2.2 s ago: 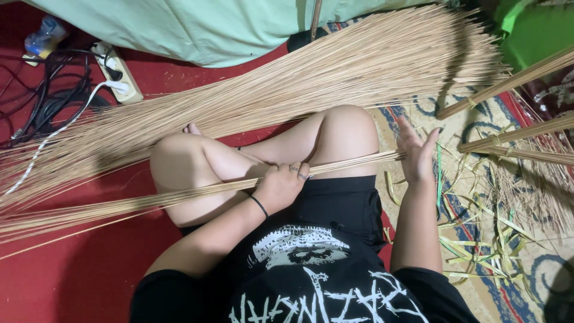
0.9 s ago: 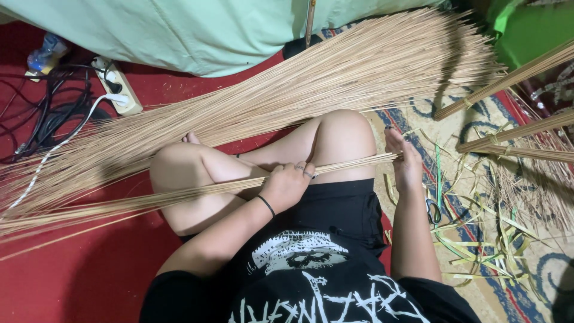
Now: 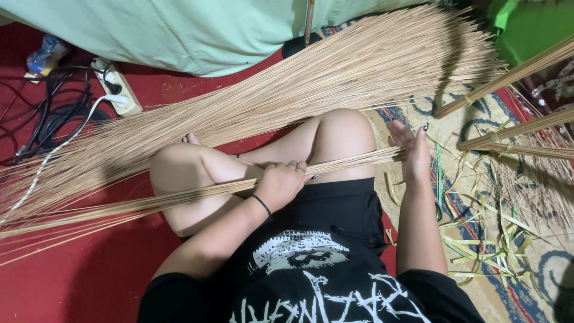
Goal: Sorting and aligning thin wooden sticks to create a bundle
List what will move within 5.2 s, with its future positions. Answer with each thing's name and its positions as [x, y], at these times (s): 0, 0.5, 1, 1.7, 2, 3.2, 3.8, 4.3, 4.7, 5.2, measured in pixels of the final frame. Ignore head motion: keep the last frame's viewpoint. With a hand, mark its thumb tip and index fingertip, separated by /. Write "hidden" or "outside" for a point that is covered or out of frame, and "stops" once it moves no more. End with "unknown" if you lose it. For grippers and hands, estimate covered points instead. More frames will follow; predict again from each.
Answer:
small bundle of thin wooden sticks: [202, 192] [201, 191] [201, 193] [198, 196] [203, 200] [205, 208] [214, 206] [203, 207] [185, 204] [175, 215]
single thin wooden stick: hidden hidden hidden hidden hidden hidden hidden [231, 100] [213, 138] [157, 231]
left hand: [309, 178]/[298, 171] [298, 166]/[297, 171] [300, 162]/[299, 174] [306, 166]/[304, 173] [323, 183]/[310, 178] [316, 191]/[296, 175] [302, 188]/[298, 162] [311, 193]/[300, 160] [309, 181]/[294, 157] [138, 229]/[163, 235]
right hand: [427, 129]/[396, 120] [426, 128]/[387, 121] [423, 130]/[385, 125] [394, 135]/[385, 145] [408, 139]/[400, 152] [351, 63]/[354, 64] [323, 91]/[314, 80] [298, 66]/[302, 66] [289, 122]/[291, 120] [383, 187]/[379, 173]

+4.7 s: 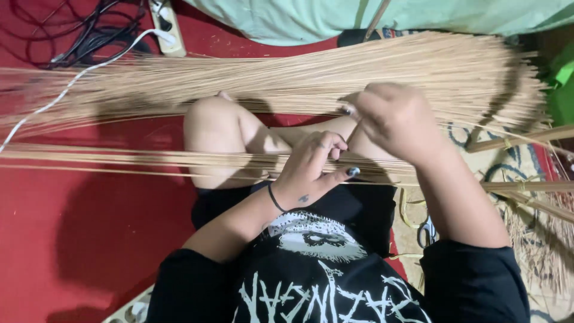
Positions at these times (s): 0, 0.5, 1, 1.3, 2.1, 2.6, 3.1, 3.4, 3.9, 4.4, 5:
single thin wooden stick: [269, 103] [190, 180] [124, 194] [127, 196] [131, 191] [114, 182] [123, 174] [112, 205] [138, 216] [116, 206] [118, 220]
left hand: [354, 175]/[343, 147] [173, 171]/[195, 186] [270, 217]/[289, 200] [288, 230]/[295, 226] [291, 217]/[292, 228] [307, 218]/[308, 227] [305, 222]/[310, 230] [315, 231]/[318, 236] [311, 221]/[312, 227] [317, 228]/[316, 238] [318, 225]/[317, 234]
right hand: [353, 110]/[355, 108] [426, 204]/[428, 189] [364, 220]/[365, 219] [364, 224]/[361, 218] [371, 209]/[361, 219] [341, 219]/[342, 218] [344, 218]/[344, 219] [346, 217]/[339, 223] [356, 210]/[355, 208] [349, 217]/[335, 234] [348, 209]/[343, 228]

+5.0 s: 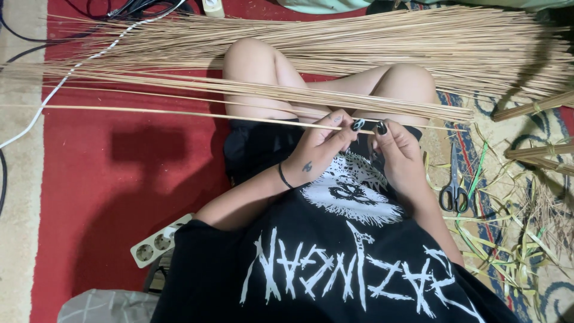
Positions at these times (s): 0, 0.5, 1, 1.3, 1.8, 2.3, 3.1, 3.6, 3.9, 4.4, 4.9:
single thin wooden stick: [170, 112] [178, 97] [184, 65] [188, 110] [189, 83] [193, 56] [185, 98] [191, 112] [200, 129] [238, 120] [207, 116]
left hand: [356, 128]/[353, 140] [355, 126]/[351, 137] [336, 113]/[336, 135] [342, 121]/[345, 134] [339, 120]/[342, 135] [323, 113]/[328, 136] [337, 121]/[343, 135] [330, 127]/[339, 139] [344, 130]/[352, 142] [339, 124]/[345, 148] [334, 126]/[342, 139]
right hand: [382, 127]/[375, 150] [378, 129]/[371, 147] [379, 132]/[370, 142] [383, 131]/[373, 149] [382, 128]/[373, 149] [379, 138]/[374, 144] [385, 138]/[369, 144] [399, 139]/[372, 165] [411, 128]/[396, 163] [437, 133]/[406, 162] [416, 131]/[399, 142]

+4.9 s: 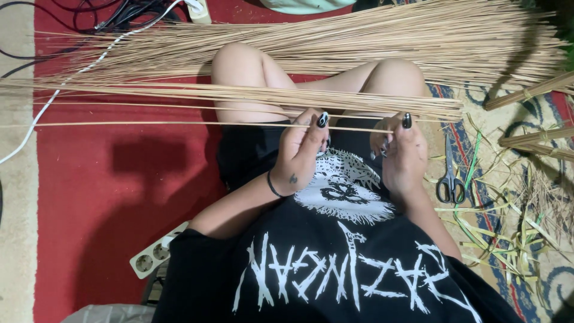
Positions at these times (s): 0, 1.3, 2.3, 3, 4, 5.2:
single thin wooden stick: [193, 123] [185, 121] [187, 101] [178, 120] [185, 116] [197, 119]
left hand: [321, 125]/[330, 138] [333, 125]/[333, 141] [315, 119]/[322, 141] [307, 116]/[326, 134] [316, 119]/[327, 130] [324, 121]/[332, 136]
right hand: [403, 125]/[388, 137] [399, 123]/[388, 148] [399, 120]/[390, 146] [385, 121]/[380, 141] [397, 129]/[379, 143] [411, 120]/[387, 149]

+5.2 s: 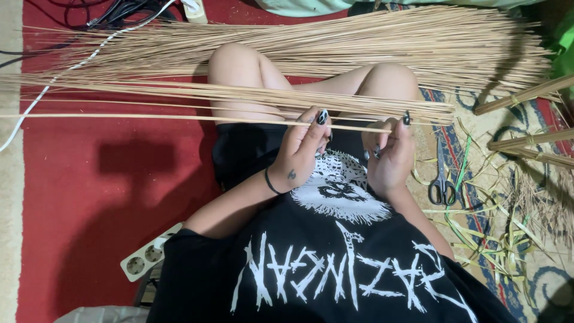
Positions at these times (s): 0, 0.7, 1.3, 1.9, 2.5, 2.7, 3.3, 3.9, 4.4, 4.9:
single thin wooden stick: [193, 118] [259, 114] [313, 121] [344, 125] [372, 127] [397, 139] [447, 149] [471, 149] [467, 120] [453, 122]
left hand: [322, 121]/[329, 136] [319, 117]/[329, 135] [314, 114]/[327, 132] [309, 116]/[319, 130] [300, 111]/[312, 126] [335, 128]/[340, 146] [339, 128]/[345, 147] [336, 127]/[342, 141] [293, 102]/[302, 113] [275, 97]/[298, 116]
right hand: [407, 121]/[383, 149] [397, 121]/[379, 150] [403, 121]/[382, 150] [412, 121]/[398, 137] [404, 124]/[391, 134] [373, 129]/[362, 142] [370, 129]/[360, 143] [370, 129]/[363, 141] [411, 104]/[400, 117] [407, 109]/[403, 124]

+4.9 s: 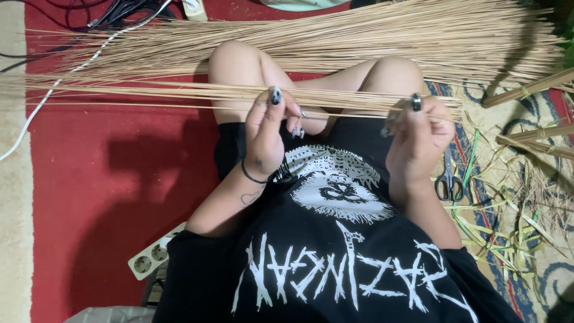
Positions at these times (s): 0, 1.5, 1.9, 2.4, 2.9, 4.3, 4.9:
single thin wooden stick: [457, 119] [358, 126] [342, 128] [331, 123] [312, 123] [262, 141] [262, 136]
left hand: [274, 97]/[299, 115] [321, 120]/[325, 133] [331, 128]/[332, 140] [316, 119]/[322, 131] [319, 120]/[319, 135] [334, 125]/[331, 143] [347, 127]/[343, 150]
right hand: [410, 106]/[407, 121] [374, 122]/[364, 131] [377, 123]/[368, 131] [384, 118]/[369, 126] [373, 127]/[361, 131] [380, 115]/[361, 134] [363, 130]/[347, 136]

